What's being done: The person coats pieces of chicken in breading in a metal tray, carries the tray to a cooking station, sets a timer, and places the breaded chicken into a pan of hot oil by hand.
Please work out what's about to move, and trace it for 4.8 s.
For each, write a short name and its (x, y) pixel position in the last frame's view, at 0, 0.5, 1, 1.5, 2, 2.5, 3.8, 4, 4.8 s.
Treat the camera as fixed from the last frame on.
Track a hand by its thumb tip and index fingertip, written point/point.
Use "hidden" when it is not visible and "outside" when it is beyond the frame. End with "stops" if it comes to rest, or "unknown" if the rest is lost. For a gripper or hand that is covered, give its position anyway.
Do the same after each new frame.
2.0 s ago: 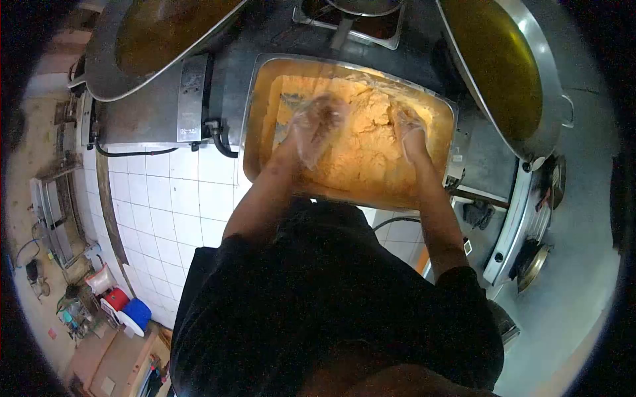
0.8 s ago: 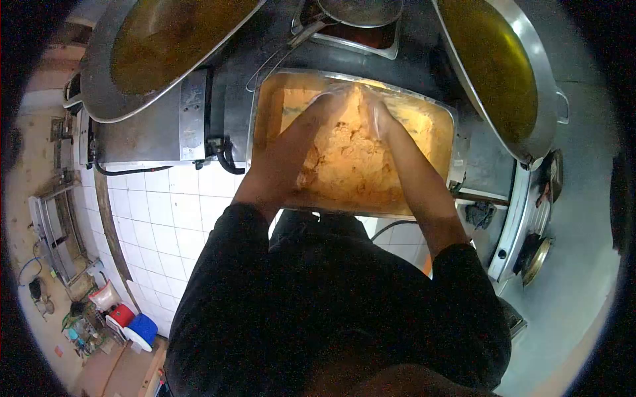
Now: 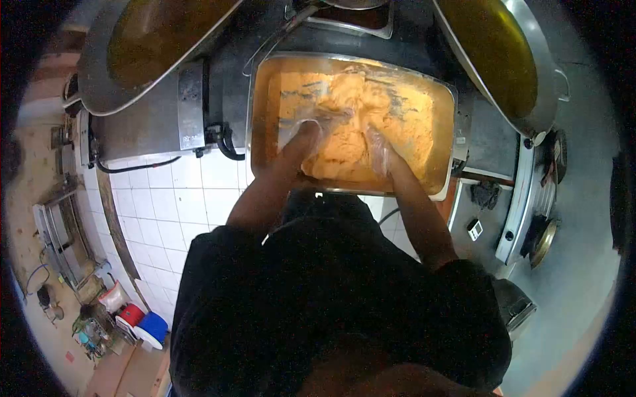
left hand: (345, 111)/(344, 114) (404, 182)/(408, 166) (306, 145)/(305, 121) (288, 120)/(302, 111) (339, 146)/(350, 134) (288, 111)/(291, 98) (294, 117)/(292, 103) (279, 126)/(280, 122) (312, 81)/(318, 83)
right hand: (369, 124)/(356, 127) (420, 121)/(396, 107) (378, 141)/(370, 143) (382, 140)/(386, 121) (367, 151)/(365, 142) (382, 130)/(384, 119) (390, 125)/(387, 126) (385, 129)/(389, 127) (350, 74)/(351, 79)

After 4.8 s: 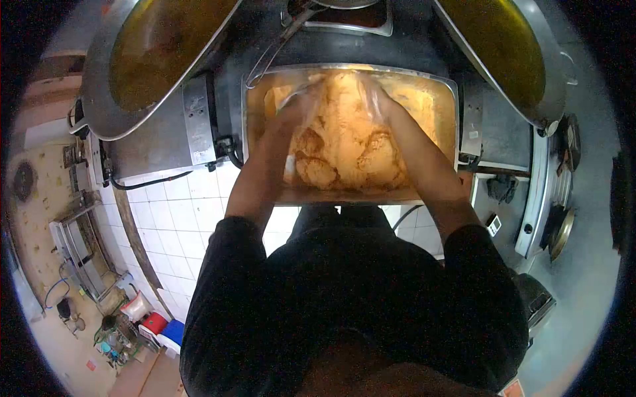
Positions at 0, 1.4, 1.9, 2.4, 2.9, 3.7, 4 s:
left hand: (316, 86)/(323, 88) (299, 92)/(304, 89) (262, 84)/(276, 79) (300, 86)/(303, 88) (302, 106)/(306, 93) (396, 125)/(392, 107) (393, 116)/(389, 94)
right hand: (353, 77)/(356, 81) (379, 81)/(374, 77) (358, 96)/(350, 96) (334, 72)/(335, 73) (367, 112)/(361, 103) (454, 137)/(441, 127) (458, 142)/(438, 128)

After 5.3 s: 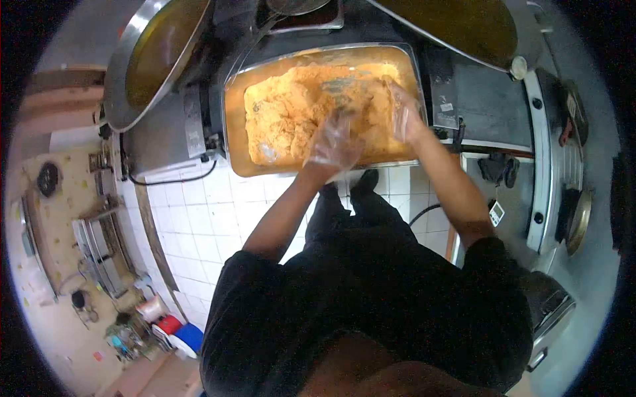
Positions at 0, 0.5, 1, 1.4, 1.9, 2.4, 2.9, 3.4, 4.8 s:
bunch of breaded chicken pieces: (376, 111) (380, 143) (366, 151) (371, 155) (376, 154) outside outside outside hidden
left hand: (372, 143)/(364, 122) (351, 157)/(350, 149) (345, 160)/(346, 154) (343, 160)/(344, 154) (346, 161)/(346, 154) (349, 158)/(344, 151) (358, 168)/(352, 150) (358, 118)/(338, 78) (280, 77)/(284, 72)
right hand: (394, 88)/(378, 86) (367, 143)/(374, 134) (347, 147)/(366, 137) (349, 146)/(360, 136) (357, 133)/(371, 119) outside outside outside (319, 52)/(330, 52)

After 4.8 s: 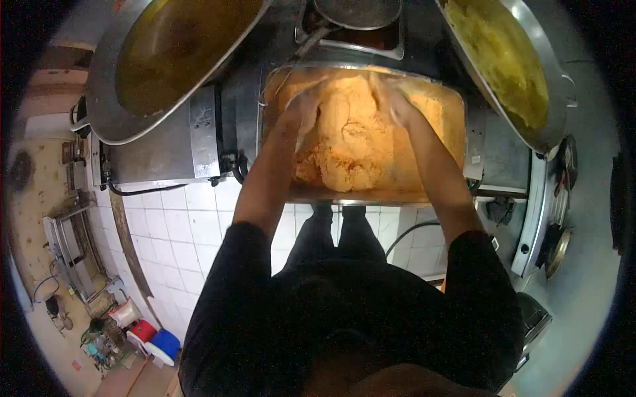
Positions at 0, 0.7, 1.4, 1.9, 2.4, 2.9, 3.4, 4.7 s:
bunch of breaded chicken pieces: hidden hidden hidden hidden (386, 131) (418, 151) (429, 163) (432, 138)
left hand: (318, 95)/(320, 89) (331, 164)/(332, 149) (304, 97)/(314, 92) (330, 115)/(311, 98) (379, 109)/(365, 90) (409, 139)/(416, 121) (339, 110)/(328, 96) (405, 102)/(399, 88)
right hand: (378, 82)/(382, 82) (374, 168)/(375, 157) (384, 97)/(378, 94) (400, 104)/(394, 95) (392, 114)/(385, 108) (426, 138)/(415, 136) (445, 149)/(432, 147) (455, 134)/(434, 119)

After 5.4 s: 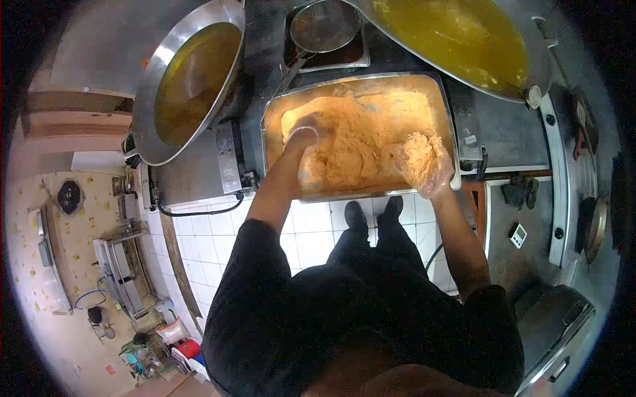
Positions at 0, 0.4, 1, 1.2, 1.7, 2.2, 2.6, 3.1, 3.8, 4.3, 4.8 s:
bunch of breaded chicken pieces: (419, 159) (407, 136) (413, 121) (408, 120) (386, 150) (403, 170) (448, 108) (489, 1) hidden hidden hidden
left hand: (326, 126)/(325, 118) (326, 115)/(324, 109) (350, 101)/(349, 92) (350, 114)/(355, 109) (371, 198)/(368, 171) (372, 197)/(365, 167) (362, 188)/(364, 171) (377, 192)/(367, 167) (414, 183)/(401, 144) (381, 194)/(380, 171) (337, 139)/(342, 134)
right hand: (438, 142)/(419, 134) (425, 116)/(402, 106) (436, 112)/(417, 95) (429, 111)/(408, 97) (398, 165)/(395, 148) (407, 193)/(413, 176) (441, 69)/(432, 65) outside outside (392, 103)/(375, 97) (360, 136)/(360, 139)

